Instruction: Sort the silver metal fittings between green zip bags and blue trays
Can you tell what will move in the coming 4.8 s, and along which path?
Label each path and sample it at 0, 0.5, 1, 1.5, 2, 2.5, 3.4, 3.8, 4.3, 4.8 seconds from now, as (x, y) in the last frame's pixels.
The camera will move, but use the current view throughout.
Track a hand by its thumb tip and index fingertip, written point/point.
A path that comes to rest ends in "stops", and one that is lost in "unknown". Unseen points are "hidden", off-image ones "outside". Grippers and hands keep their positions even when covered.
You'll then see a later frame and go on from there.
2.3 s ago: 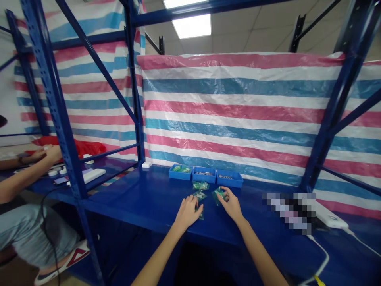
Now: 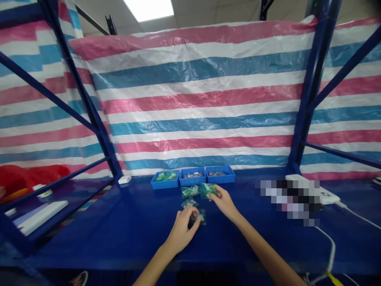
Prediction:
green zip bag of fittings: (208, 189) (196, 178) (196, 184) (186, 179) (158, 176) (162, 176) hidden hidden hidden hidden
green zip bag of fittings: (199, 216) (199, 216) (199, 216) (199, 216) (199, 216) (198, 216) (197, 187) (197, 186) (200, 188) (188, 178)
left hand: (199, 216)/(199, 213) (193, 177)/(190, 183) (195, 185)/(195, 187) (186, 178)/(184, 180) (155, 174)/(152, 175) (166, 178)/(164, 176) (198, 185)/(196, 191) (197, 185)/(197, 187) (198, 188)/(202, 185) (186, 179)/(184, 177)
right hand: (209, 194)/(207, 192) (199, 181)/(198, 175) (206, 183)/(201, 187) (203, 180)/(204, 172) (193, 205)/(189, 207) (191, 221)/(188, 205) (200, 186)/(200, 186) (200, 189)/(201, 185) (205, 186)/(204, 189) (202, 187)/(202, 182)

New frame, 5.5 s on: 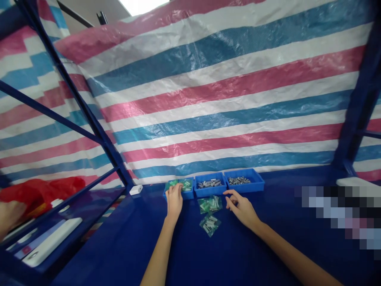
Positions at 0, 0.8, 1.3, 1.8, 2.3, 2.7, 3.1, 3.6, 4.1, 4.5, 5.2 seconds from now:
green zip bag of fittings: (214, 203) (214, 203) (219, 200) (222, 206) (225, 207) (227, 206) (219, 200) (220, 197) (205, 190) (169, 187) (173, 186)
left hand: (180, 187)/(184, 187) (192, 188)/(193, 187) (220, 207)/(222, 210) (221, 209)/(219, 207) (218, 206)/(216, 213) (226, 210)/(221, 212) (218, 200)/(218, 199) (218, 202)/(218, 198) (200, 188)/(199, 192) (165, 184)/(164, 183) (172, 191)/(175, 191)
right hand: (227, 199)/(224, 195) (223, 212)/(216, 203) (224, 210)/(222, 208) (222, 213)/(219, 196) (224, 214)/(220, 205) (223, 200)/(223, 194) (224, 202)/(225, 201) (229, 199)/(227, 202) (224, 198)/(223, 192) (226, 196)/(224, 191) (226, 198)/(222, 194)

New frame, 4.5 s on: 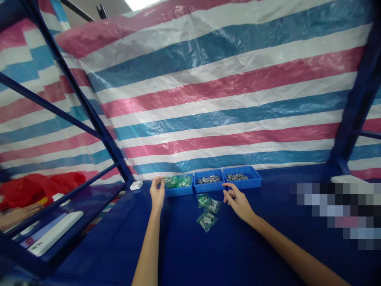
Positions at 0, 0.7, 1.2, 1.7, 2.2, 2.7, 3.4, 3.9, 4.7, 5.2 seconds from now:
green zip bag of fittings: (169, 182) (172, 182) (176, 181) (177, 181) (177, 181) (177, 181) hidden hidden hidden hidden
green zip bag of fittings: (213, 206) (213, 206) (213, 206) (213, 206) (213, 206) (213, 206) (216, 198) (217, 193) stops
left hand: (165, 179)/(164, 178) (172, 187)/(175, 187) (180, 184)/(178, 179) (181, 184)/(180, 181) (181, 184)/(179, 179) (180, 183)/(179, 178) (212, 195)/(212, 189) (219, 198)/(213, 187) (216, 195)/(216, 192) (218, 198)/(216, 198)
right hand: (225, 191)/(222, 186) (224, 193)/(221, 189) (221, 201)/(219, 200) (218, 211)/(213, 199) (219, 209)/(214, 198) (219, 209)/(214, 201) (220, 198)/(220, 198) (222, 193)/(222, 186) (222, 195)/(220, 194) (219, 197)/(219, 191)

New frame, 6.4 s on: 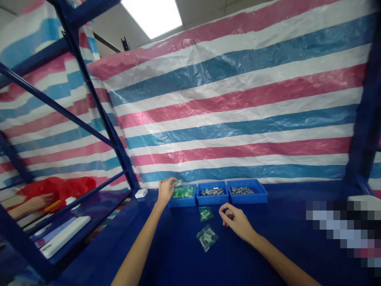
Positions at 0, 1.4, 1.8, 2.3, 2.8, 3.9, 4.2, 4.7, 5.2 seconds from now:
green zip bag of fittings: (207, 237) (213, 224) (224, 201) (220, 200) (223, 209) (187, 189) (187, 189) (187, 190) hidden
green zip bag of fittings: (205, 213) (216, 217) (221, 230) (221, 230) (221, 230) (221, 230) (221, 230) (221, 229) (224, 208)
left hand: (176, 183)/(178, 182) (209, 213)/(216, 217) (212, 198)/(219, 209) (215, 200)/(219, 207) (219, 207)/(220, 206) (188, 186)/(190, 186) (188, 184)/(191, 186) (189, 184)/(190, 181) (222, 207)/(220, 202)
right hand: (221, 214)/(220, 214) (217, 226)/(217, 232) (230, 202)/(225, 202) (227, 204)/(229, 191) (229, 209)/(226, 211) (226, 212)/(220, 201) (226, 213)/(219, 202) (219, 234)/(219, 220) (223, 207)/(223, 203)

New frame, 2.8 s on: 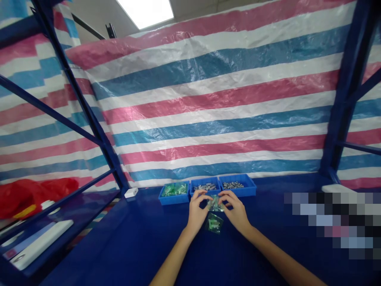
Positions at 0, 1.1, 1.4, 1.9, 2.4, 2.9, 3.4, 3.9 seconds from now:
green zip bag of fittings: (215, 203) (180, 186) (180, 186) (180, 187) hidden hidden hidden hidden
green zip bag of fittings: (214, 223) (214, 223) (214, 223) (214, 223) (216, 202) (218, 204) (214, 200) (182, 184)
left hand: (212, 202)/(213, 200) (181, 184)/(183, 183) (181, 182)/(184, 183) (182, 181)/(182, 178) (215, 201)/(213, 197) (216, 205)/(216, 204) (214, 203)/(211, 199) (184, 182)/(184, 178)
right hand: (221, 203)/(219, 205) (219, 206)/(213, 196) (218, 207)/(212, 197) (212, 227)/(212, 214) (216, 201)/(215, 198) (221, 203)/(221, 205) (217, 202)/(217, 201) (215, 205)/(212, 203)

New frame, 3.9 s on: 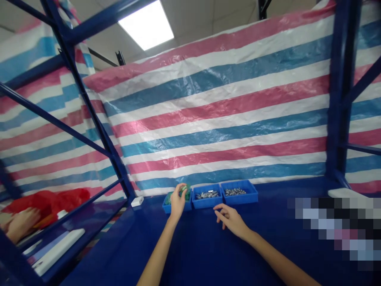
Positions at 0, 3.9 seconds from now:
left hand: (186, 189)/(186, 186) outside
right hand: (216, 212)/(214, 210) (236, 202)/(233, 197)

